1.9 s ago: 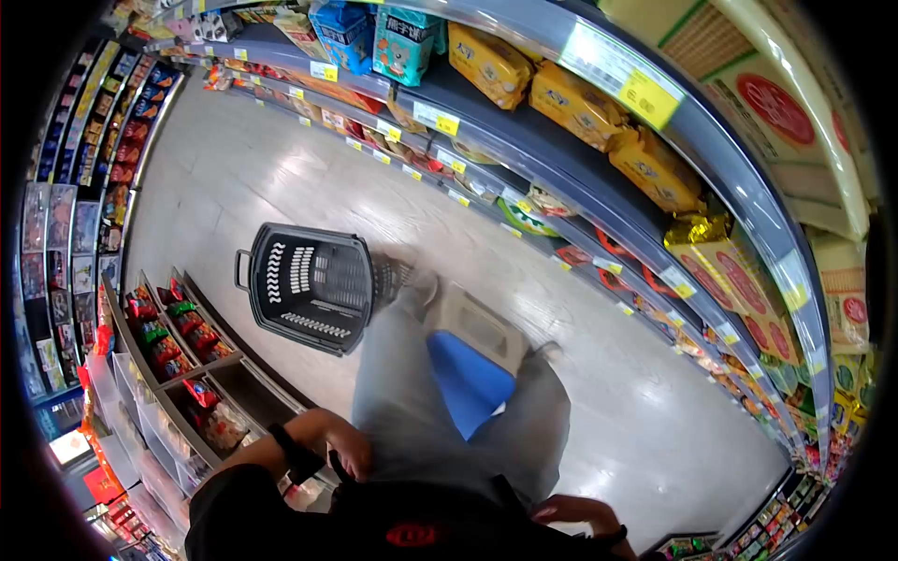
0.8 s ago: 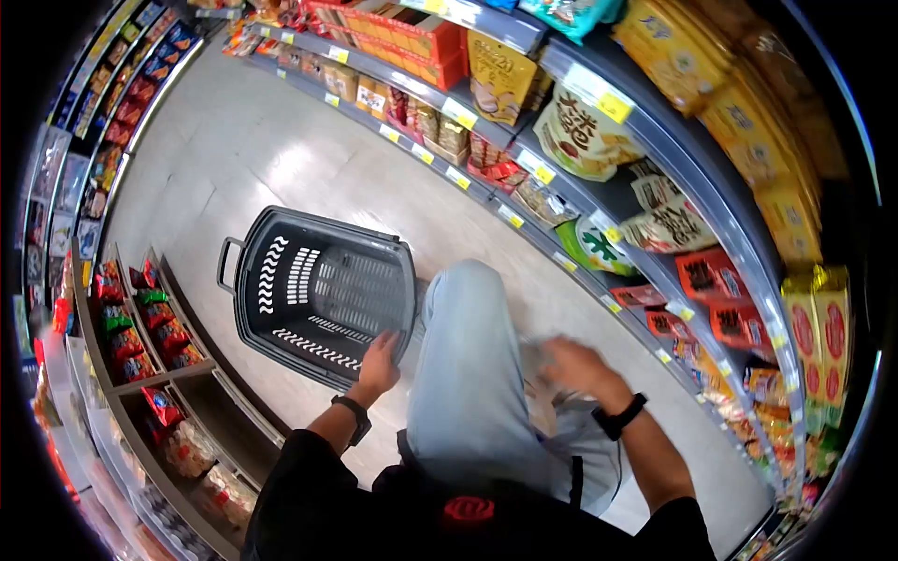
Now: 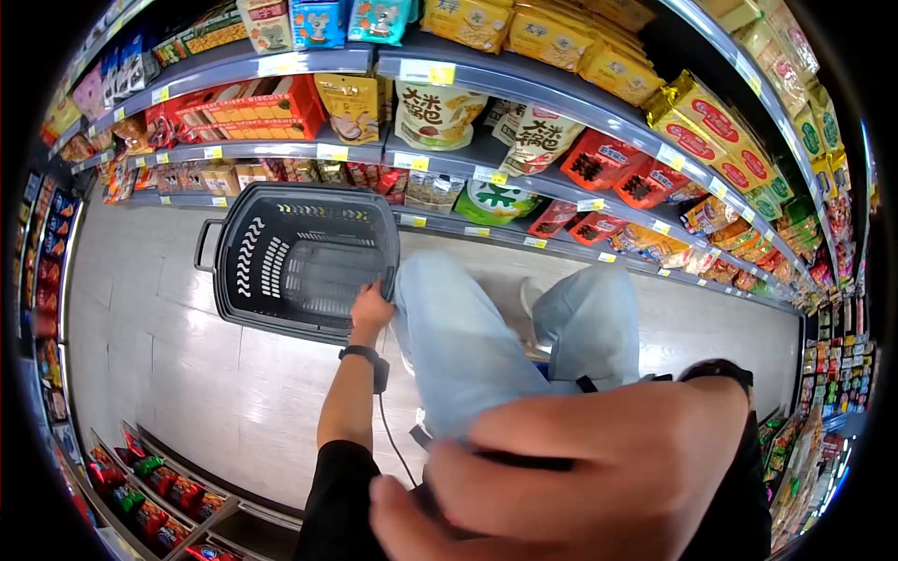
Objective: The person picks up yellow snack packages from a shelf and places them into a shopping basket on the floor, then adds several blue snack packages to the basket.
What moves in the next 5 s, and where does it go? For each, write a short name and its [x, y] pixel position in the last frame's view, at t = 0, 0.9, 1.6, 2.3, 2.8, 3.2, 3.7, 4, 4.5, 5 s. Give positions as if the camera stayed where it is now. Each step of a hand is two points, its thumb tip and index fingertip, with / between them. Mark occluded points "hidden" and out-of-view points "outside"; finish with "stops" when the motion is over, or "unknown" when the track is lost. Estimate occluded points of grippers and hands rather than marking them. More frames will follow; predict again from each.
dark gray shopping basket: [306, 261] [313, 264] [313, 264] [300, 264] [367, 273] stops
bunch of yellow snack packages: [550, 34] [550, 34] [550, 34] [550, 34] [550, 34] [550, 34] [541, 36] [546, 30] [487, 114] [419, 311]
left hand: [389, 303]/[380, 276] [373, 394]/[363, 381] [360, 357]/[354, 342] [332, 358]/[330, 344] [355, 336]/[358, 322] [379, 336]/[381, 322] [374, 316]/[379, 305] [365, 334]/[370, 323] [362, 328]/[366, 319] [354, 327]/[358, 318]
right hand: [435, 537]/outside [566, 253]/[550, 230] [591, 258]/[573, 237] [388, 310]/[373, 300] [418, 288]/[413, 266] [566, 55]/[572, 19] [558, 54]/[557, 8] [551, 38]/[568, 6] [516, 142]/[497, 62] [419, 317]/[414, 296]

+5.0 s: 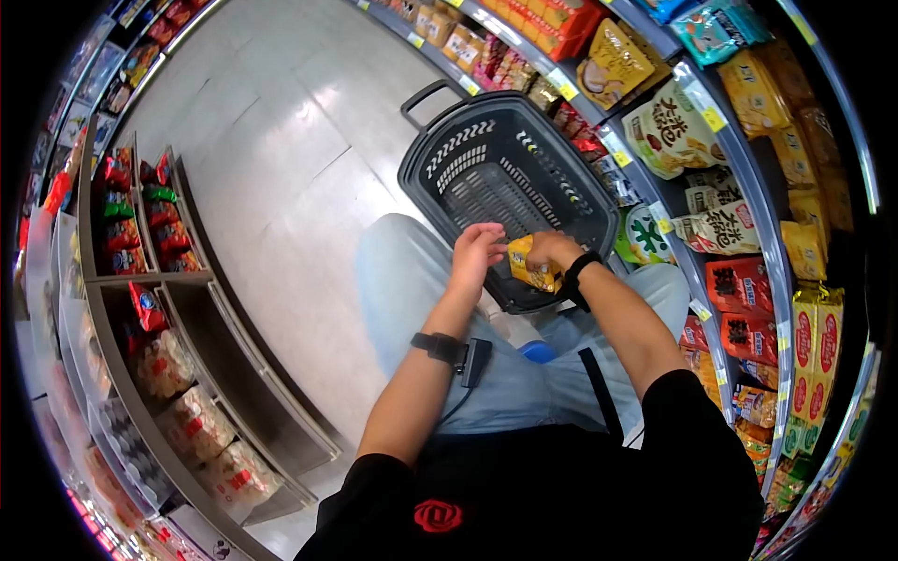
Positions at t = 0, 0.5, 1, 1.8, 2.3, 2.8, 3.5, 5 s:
bunch of yellow snack packages: [533, 262] [510, 273] [509, 269] [517, 271] stops
bunch of yellow snack packages: [754, 95] [754, 95] [754, 95] [754, 95] [754, 92] [777, 115] [571, 235] [544, 253]
right hand: [533, 268]/[538, 248] [511, 265]/[517, 255] [511, 271]/[512, 266] [783, 131]/[810, 122] [762, 112]/[788, 105] [799, 135]/[810, 132] [582, 228]/[587, 200] [802, 249]/[816, 233]

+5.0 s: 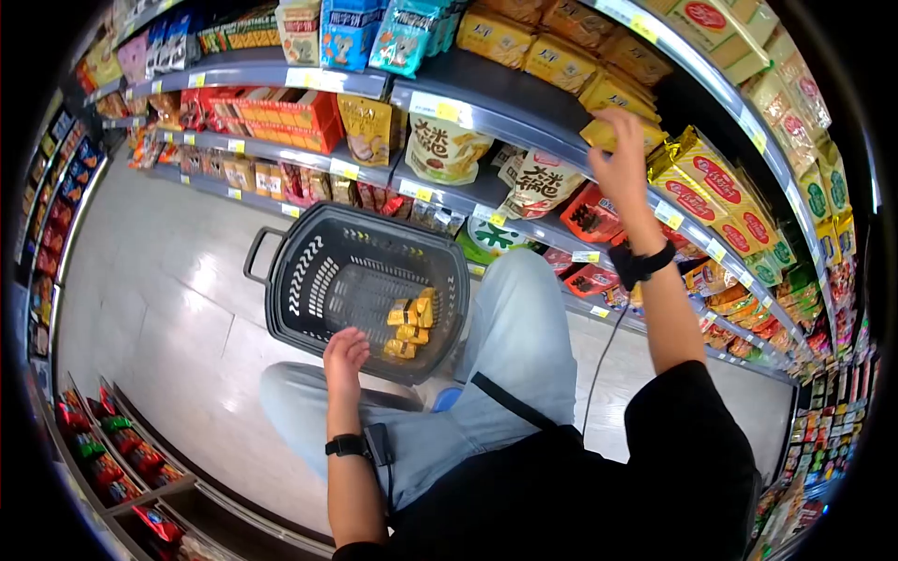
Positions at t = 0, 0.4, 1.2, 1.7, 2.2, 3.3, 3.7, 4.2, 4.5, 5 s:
bunch of yellow snack packages: [619, 119] [611, 111] [556, 92] [402, 309] [405, 329] [408, 312] [408, 312] [408, 312] [408, 312] hidden
bunch of yellow snack packages: [560, 63] [560, 63] [560, 63] [560, 63] [560, 63] [556, 65] [551, 66] [554, 63] [546, 66] [397, 313]
right hand: [597, 141]/[597, 115] [617, 126]/[620, 79] [572, 124]/[580, 58] [406, 324]/[391, 282] [407, 349]/[404, 328] [582, 79]/[589, 42] [575, 73]/[578, 46] [570, 86]/[576, 38] [562, 96]/[570, 41] [401, 321]/[387, 291]

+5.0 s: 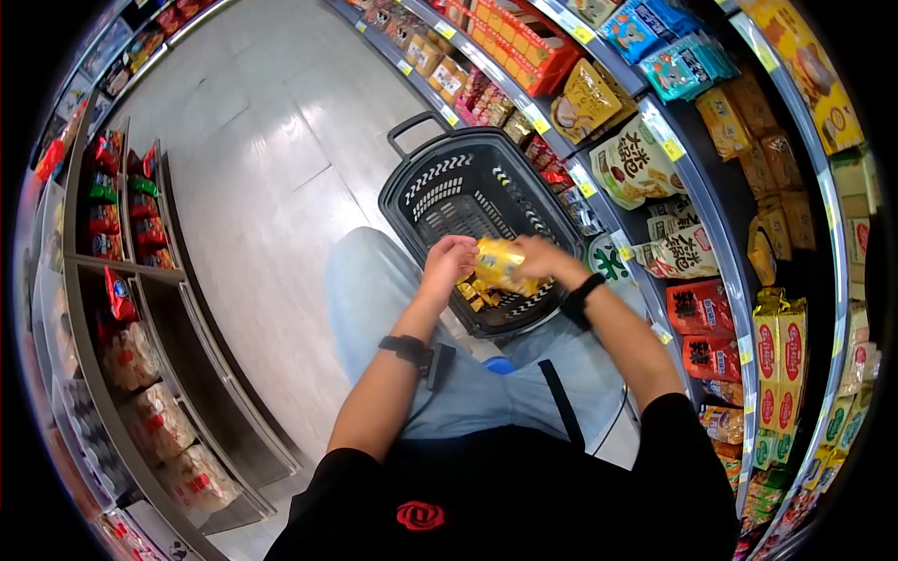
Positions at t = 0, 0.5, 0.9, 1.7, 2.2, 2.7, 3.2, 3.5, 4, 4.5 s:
bunch of yellow snack packages: [724, 122] [724, 122] [724, 122] [724, 122] [722, 119] [718, 127] [735, 154] [588, 228] [530, 253] [536, 246]
right hand: [518, 276]/[519, 243] [505, 270]/[513, 253] [691, 185]/[693, 171] [762, 259]/[775, 230] [741, 151]/[760, 123] [730, 139]/[743, 112] [738, 167]/[754, 137] [595, 236]/[601, 190] [533, 258]/[544, 234] [627, 203]/[629, 193]

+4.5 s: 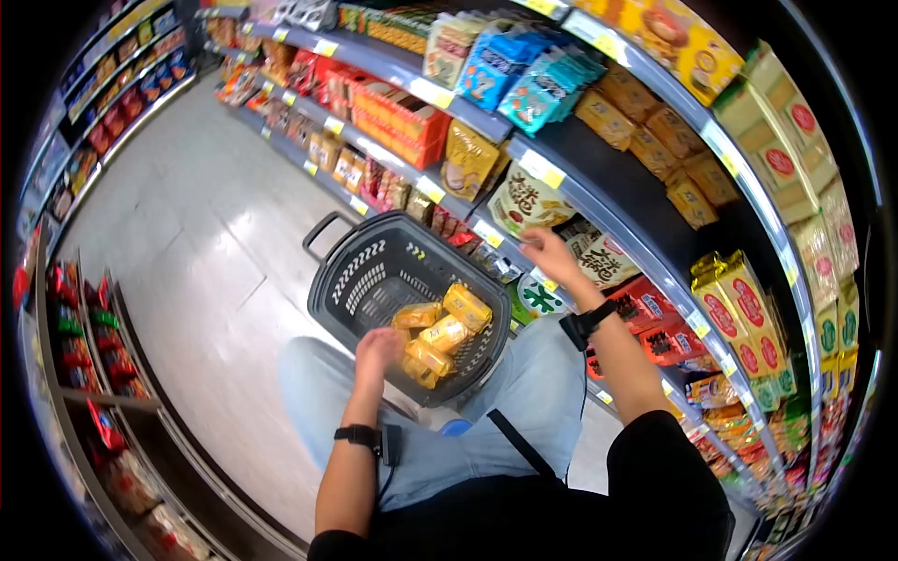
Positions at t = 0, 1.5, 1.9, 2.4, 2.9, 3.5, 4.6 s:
bunch of yellow snack packages: [690, 201] [686, 200] [684, 202] [669, 201] [468, 287] [444, 340] [444, 340]
right hand: [521, 246]/[523, 235] [704, 187]/[700, 171] [695, 204]/[693, 173] [669, 208]/[674, 169] [485, 297]/[466, 249] [467, 304]/[454, 291] [533, 296]/[530, 279]

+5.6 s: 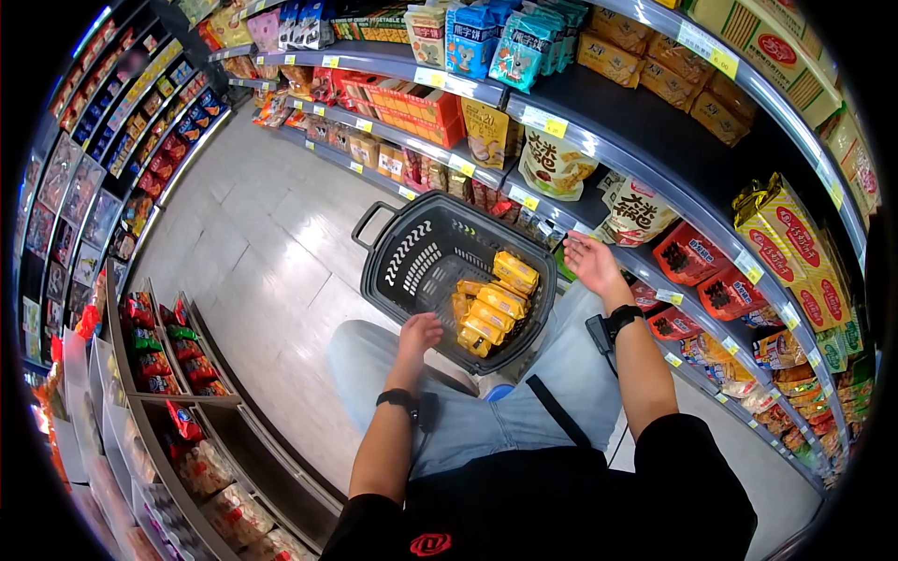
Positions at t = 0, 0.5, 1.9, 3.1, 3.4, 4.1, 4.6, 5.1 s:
bunch of yellow snack packages: [610, 60] [610, 60] [610, 60] [604, 63] [598, 63] [516, 176] [437, 299] [420, 278]
left hand: [426, 313]/[434, 311] [426, 313]/[434, 311] [431, 307]/[437, 303] [430, 303]/[436, 300] [430, 303]/[438, 299] [416, 295]/[423, 291] [402, 296]/[408, 291] [413, 295]/[419, 289]
right hand: [583, 233]/[570, 230] [582, 233]/[570, 230] [631, 57]/[636, 55] [612, 66]/[625, 44] [601, 70]/[613, 50] [550, 189]/[549, 137] [437, 308]/[444, 282] [464, 249]/[470, 241]

